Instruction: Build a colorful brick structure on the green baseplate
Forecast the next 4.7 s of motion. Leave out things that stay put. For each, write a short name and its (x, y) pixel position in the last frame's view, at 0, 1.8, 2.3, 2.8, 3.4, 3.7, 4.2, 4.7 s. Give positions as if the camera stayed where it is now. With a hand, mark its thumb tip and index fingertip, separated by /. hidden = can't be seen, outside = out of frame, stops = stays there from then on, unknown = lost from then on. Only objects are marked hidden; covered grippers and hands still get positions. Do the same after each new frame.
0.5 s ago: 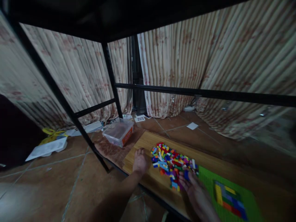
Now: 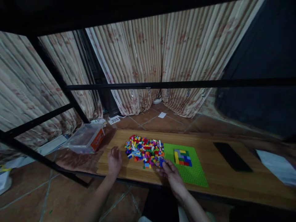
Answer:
dark blue brick: (162, 163) (196, 200) hidden hidden (174, 178) (175, 183) hidden hidden
dark green brick: hidden hidden hidden (144, 148) (160, 169) (158, 172) (132, 161) (130, 158)
left hand: (121, 151)/(121, 148) (141, 149)/(144, 149) (148, 153)/(149, 149) (145, 148)/(146, 148) (164, 171)/(161, 167) (158, 175)/(156, 172) (132, 163)/(133, 159) (131, 160)/(132, 157)
right hand: (163, 162)/(161, 161) (195, 204)/(189, 192) unknown

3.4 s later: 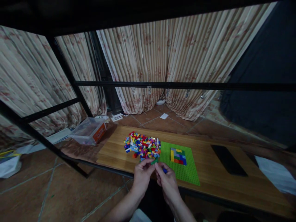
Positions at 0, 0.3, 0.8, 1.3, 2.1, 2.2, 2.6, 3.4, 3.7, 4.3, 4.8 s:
dark green brick: (153, 162) (151, 165) (128, 154) (128, 152) (128, 153) (128, 154) (128, 156) (132, 153) stops
small lime green brick: hidden hidden hidden hidden hidden hidden hidden (148, 151) (148, 153) (151, 160) (152, 153)
left hand: (156, 164)/(154, 161) (151, 168)/(150, 166) (129, 156)/(130, 153) (128, 154)/(130, 151) (131, 154)/(130, 152) (130, 155)/(130, 152) (128, 158)/(129, 154) (143, 153)/(144, 149) (147, 154)/(147, 153) (153, 163)/(152, 162) (147, 161)/(145, 159)
right hand: (156, 163)/(156, 168) (157, 169)/(155, 171) (147, 147)/(144, 146) (139, 140)/(137, 138) (139, 142)/(138, 141) (144, 142)/(143, 141) (151, 146)/(151, 145) (148, 155)/(149, 149) (147, 157)/(148, 152) (152, 162)/(151, 160) (154, 154)/(152, 152)

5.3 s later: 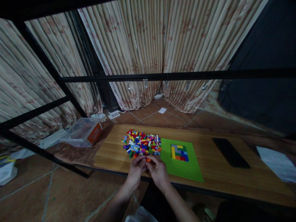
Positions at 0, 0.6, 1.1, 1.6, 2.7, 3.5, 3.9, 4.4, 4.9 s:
dark blue brick: hidden hidden hidden (152, 156) hidden hidden hidden (165, 134) (167, 141)
small orange brick: (148, 160) (165, 162) (156, 158) (179, 157) (180, 138) (160, 126) (161, 126) (186, 142) (177, 146)
left hand: (147, 159)/(146, 158) (142, 150)/(144, 146) (141, 147)/(144, 145) (150, 158)/(153, 153) (155, 163)/(156, 158) (156, 163)/(157, 157) (155, 165)/(158, 161) (165, 137)/(165, 135) (167, 142)/(167, 139)
right hand: (147, 163)/(145, 158) (164, 164)/(164, 158) (155, 161)/(153, 155) (180, 159)/(177, 154) (180, 141)/(179, 137) (160, 127)/(158, 126) (160, 128)/(159, 126) (185, 144)/(184, 141) (177, 148)/(175, 144)

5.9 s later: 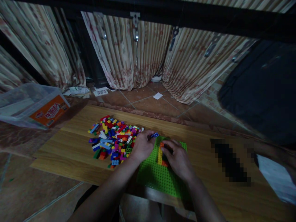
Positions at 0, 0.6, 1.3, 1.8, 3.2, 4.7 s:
dark blue brick: (155, 135) (154, 134) (155, 136) (159, 137) (167, 145) (167, 145)
left hand: (154, 139)/(158, 135) (154, 138)/(158, 134) (155, 140)/(159, 137) (158, 141)/(161, 135) (162, 146)/(164, 141) (161, 146)/(166, 145)
right hand: (163, 148)/(161, 143) (163, 147)/(161, 144) (162, 147)/(161, 145) (168, 146)/(168, 136) (168, 148)/(162, 142) (166, 146)/(163, 143)

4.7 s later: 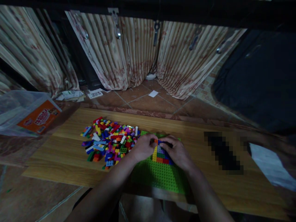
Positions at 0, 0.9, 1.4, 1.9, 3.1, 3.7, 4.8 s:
left hand: (155, 144)/(160, 141) (128, 117)/(129, 116) (110, 115)/(111, 114) (114, 117)/(114, 116) (129, 128)/(132, 124) (150, 136)/(152, 134) (153, 138)/(155, 136)
right hand: (161, 143)/(158, 141) (153, 142)/(149, 140) (126, 154)/(123, 151) (128, 143)/(122, 135) (131, 139)/(131, 135) (151, 133)/(149, 130) (171, 143)/(169, 135)

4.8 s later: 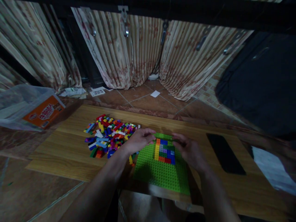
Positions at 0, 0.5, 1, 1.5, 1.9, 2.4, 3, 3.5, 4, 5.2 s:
left hand: (156, 137)/(157, 135) (155, 138)/(157, 135) (156, 139)/(158, 136) (158, 141)/(161, 140) (159, 145)/(164, 142) (161, 146)/(167, 142) (163, 145)/(168, 141) (150, 132)/(154, 127) (97, 124)/(97, 120) (121, 138)/(121, 133)
right hand: (173, 142)/(171, 134) (170, 141)/(168, 142) (170, 141)/(168, 143) (170, 142)/(168, 144) (170, 143)/(168, 143) (170, 143)/(168, 143) (177, 140)/(172, 139) stops

